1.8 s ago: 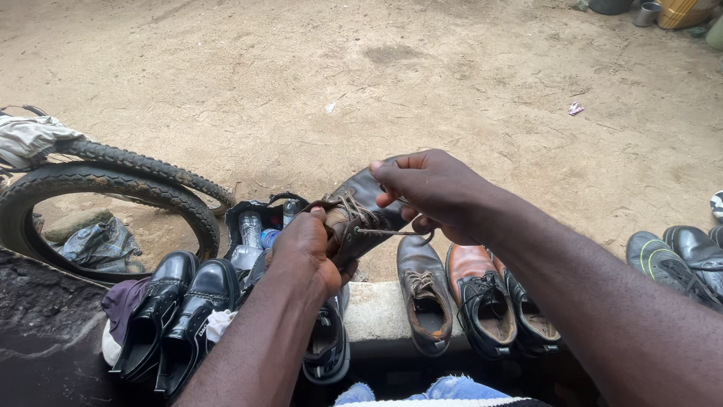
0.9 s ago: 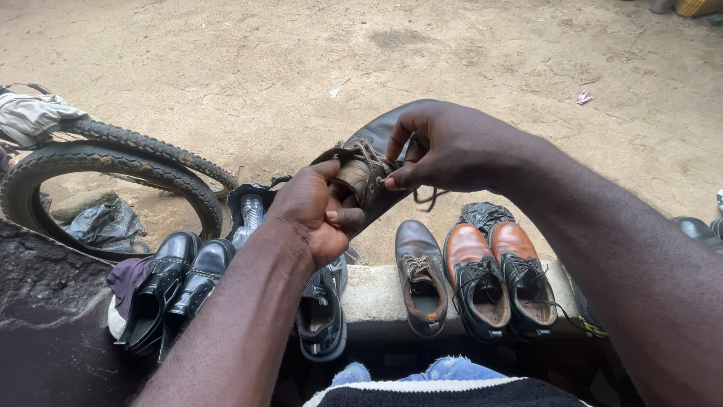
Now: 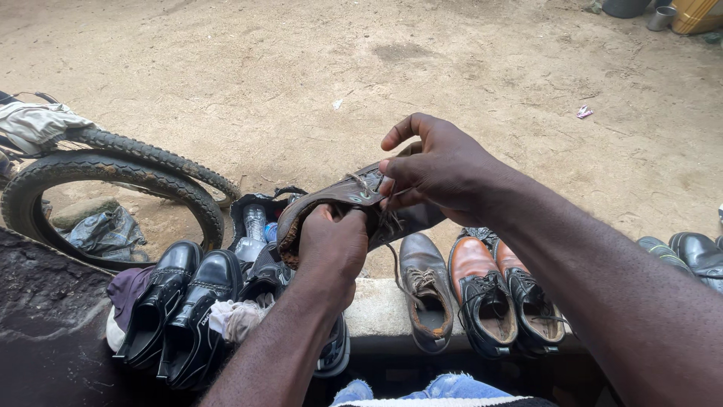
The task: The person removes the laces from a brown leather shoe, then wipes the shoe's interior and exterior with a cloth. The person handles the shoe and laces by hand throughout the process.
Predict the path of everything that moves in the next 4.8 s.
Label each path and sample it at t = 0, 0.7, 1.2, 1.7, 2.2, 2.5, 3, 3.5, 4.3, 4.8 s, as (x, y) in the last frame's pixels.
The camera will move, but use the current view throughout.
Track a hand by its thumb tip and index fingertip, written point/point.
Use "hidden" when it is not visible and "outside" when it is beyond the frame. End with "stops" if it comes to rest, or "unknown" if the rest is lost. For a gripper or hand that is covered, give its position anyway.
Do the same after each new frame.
dark brown leather shoe: (359, 206) (373, 222) (363, 223) (367, 203) (375, 203) (378, 198) (353, 189) stops
brown shoelace: (378, 198) (375, 177) (383, 219) (381, 194) (388, 187) (405, 164) (379, 182) (362, 177) (371, 172) (386, 174)
left hand: (365, 217)/(358, 208) (370, 230)/(347, 221) (375, 226)/(349, 216) (376, 201)/(356, 198) (386, 188)/(367, 190) (381, 198)/(357, 188) (345, 157)/(333, 164) (323, 151)/(317, 169) (316, 163)/(309, 181) (306, 163)/(306, 183)
right hand: (380, 166)/(384, 152) (381, 119)/(378, 123) (395, 232)/(397, 224) (382, 179)/(380, 185) (381, 174)/(387, 172) (415, 112)/(396, 117) (364, 178)/(377, 174) (363, 172)/(375, 175) (358, 180)/(374, 172) (404, 112)/(406, 127)

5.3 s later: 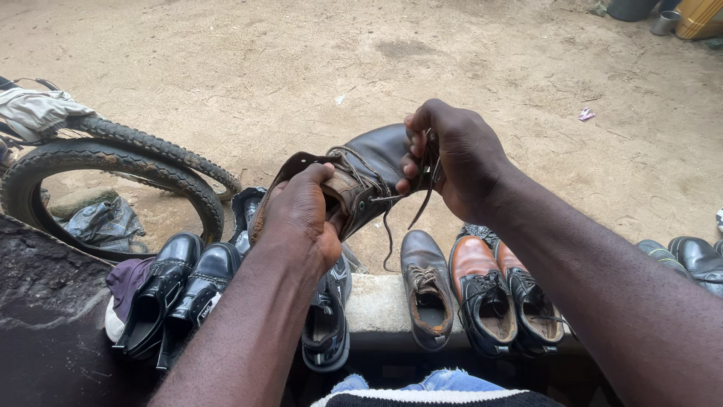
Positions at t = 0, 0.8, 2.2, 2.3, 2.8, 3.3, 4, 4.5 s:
dark brown leather shoe: (356, 183) (357, 175) (361, 204) stops
brown shoelace: (393, 187) (383, 186) (387, 188) (388, 188) (376, 184) (388, 183) (391, 178) (394, 183)
left hand: (325, 163)/(305, 179) (369, 177)/(333, 182) (386, 213)/(363, 201) (381, 208)/(364, 200) (373, 208)/(355, 197) (379, 206)/(362, 196) (391, 211)/(365, 192) (337, 156)/(350, 169)
right hand: (415, 127)/(413, 135) (374, 168)/(388, 180) (378, 115)/(381, 121) (367, 136)/(373, 144) (388, 145)/(393, 145) (404, 107)/(401, 115) (384, 143)/(392, 134) (366, 194)/(383, 187)

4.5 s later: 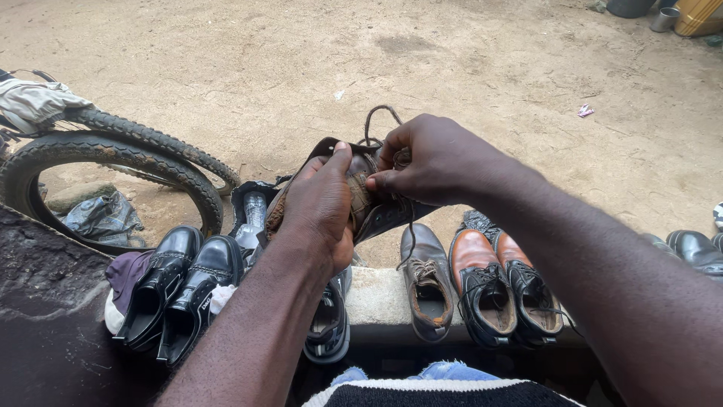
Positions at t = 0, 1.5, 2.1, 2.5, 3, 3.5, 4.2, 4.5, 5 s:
dark brown leather shoe: (364, 192) (367, 206) (369, 211) (365, 214) (362, 206) (361, 202) (357, 197) stops
brown shoelace: (395, 175) (392, 204) (392, 200) (385, 206) (389, 185) (383, 181) (379, 171) (380, 176) (373, 185)
left hand: (338, 148)/(351, 162) (334, 163)/(344, 179) (339, 175)/(348, 191) (323, 179)/(317, 199) (320, 175)/(323, 195) (322, 175)/(319, 193) (335, 169)/(322, 184) (316, 178)/(312, 193) (307, 183)/(301, 204)
right hand: (368, 186)/(385, 180) (361, 177)/(382, 179) (367, 165)/(373, 180) (352, 197)/(368, 202) (368, 99)/(376, 140) (363, 182)/(381, 178) (362, 195)/(380, 184) (357, 191)/(370, 194) (365, 204)/(388, 202)

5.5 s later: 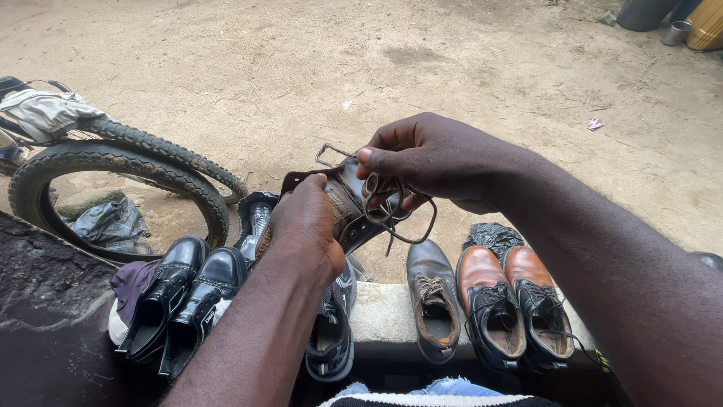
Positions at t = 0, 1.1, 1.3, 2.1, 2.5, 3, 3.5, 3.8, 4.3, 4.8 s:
dark brown leather shoe: (352, 201) (356, 200) (357, 200) (363, 204) (361, 203) (359, 196) (363, 200) (369, 211) (387, 225) (369, 219)
brown shoelace: (384, 201) (390, 205) (385, 206) (395, 192) (390, 177) (385, 199) (400, 178) (398, 200) (415, 164) (394, 207)
left hand: (317, 181)/(308, 193) (325, 170)/(315, 189) (326, 172)/(311, 190) (326, 183)/(315, 205) (321, 181)/(316, 199) (323, 174)/(317, 190) (333, 177)/(318, 192) (373, 190)/(342, 189) (391, 222)/(367, 209) (372, 209)/(319, 191)
right hand: (359, 153)/(362, 177) (359, 167)/(360, 169) (356, 158)/(362, 177) (392, 142)/(384, 149) (362, 172)/(368, 171) (363, 170)/(372, 196) (380, 190)/(370, 156) (415, 220)/(385, 195) (419, 136)/(410, 120) (392, 221)/(386, 206)

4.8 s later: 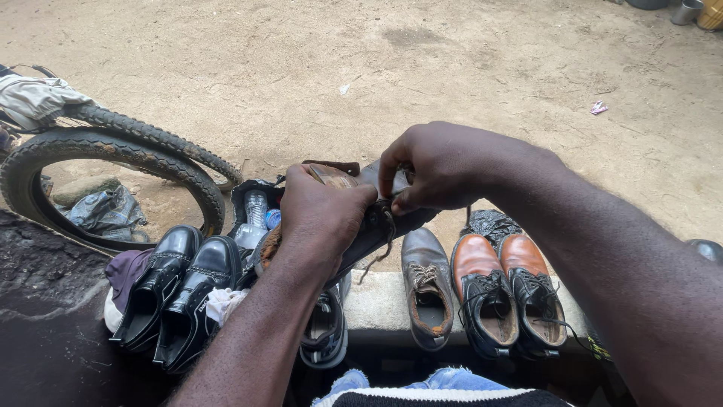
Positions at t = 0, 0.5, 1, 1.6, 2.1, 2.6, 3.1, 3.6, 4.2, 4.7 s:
dark brown leather shoe: (367, 209) (370, 201) (368, 204) (365, 215) (368, 210) (356, 211) (377, 239) (390, 266) (376, 261) (387, 251)
brown shoelace: (393, 198) (424, 136) (419, 178) (408, 178) (406, 163) (400, 173) (416, 152) (421, 220) (432, 250) (412, 257)
left hand: (371, 199)/(318, 180) (377, 206)/(322, 179) (376, 214)/(324, 182) (364, 221)/(312, 184) (363, 219)/(327, 188) (361, 217)/(322, 187) (372, 252)/(356, 236) (384, 270)/(382, 263) (371, 270)/(382, 262) (391, 240)/(404, 257)
right hand: (391, 212)/(385, 196) (424, 51)/(430, 65) (401, 215)/(410, 206) (384, 214)/(389, 193) (399, 118)/(395, 128) (379, 211)/(378, 187) (397, 156)/(407, 159) (411, 213)/(409, 215) (419, 224)/(421, 233) (406, 244)/(404, 245)

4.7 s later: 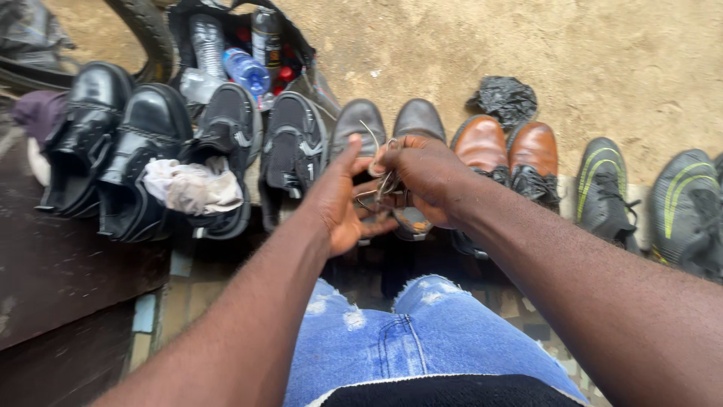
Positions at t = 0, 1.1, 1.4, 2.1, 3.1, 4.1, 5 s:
brown shoelace: (384, 181) (353, 188) stops
dark brown leather shoe: (418, 153) (418, 153) (418, 153) (418, 153) (435, 164) (451, 257) (332, 234)
left hand: (359, 152)/(376, 170) (339, 211)/(345, 204) (361, 201)/(366, 201) (387, 201)/(395, 206) (426, 182)/(433, 195) (437, 218)/(439, 229) (371, 123)/(403, 133)
right hand: (379, 163)/(376, 163) (397, 205)/(392, 201) (413, 200)/(408, 197) (386, 198)/(375, 199) (438, 198)/(434, 199) (502, 170)/(489, 175) (480, 77)/(454, 96)

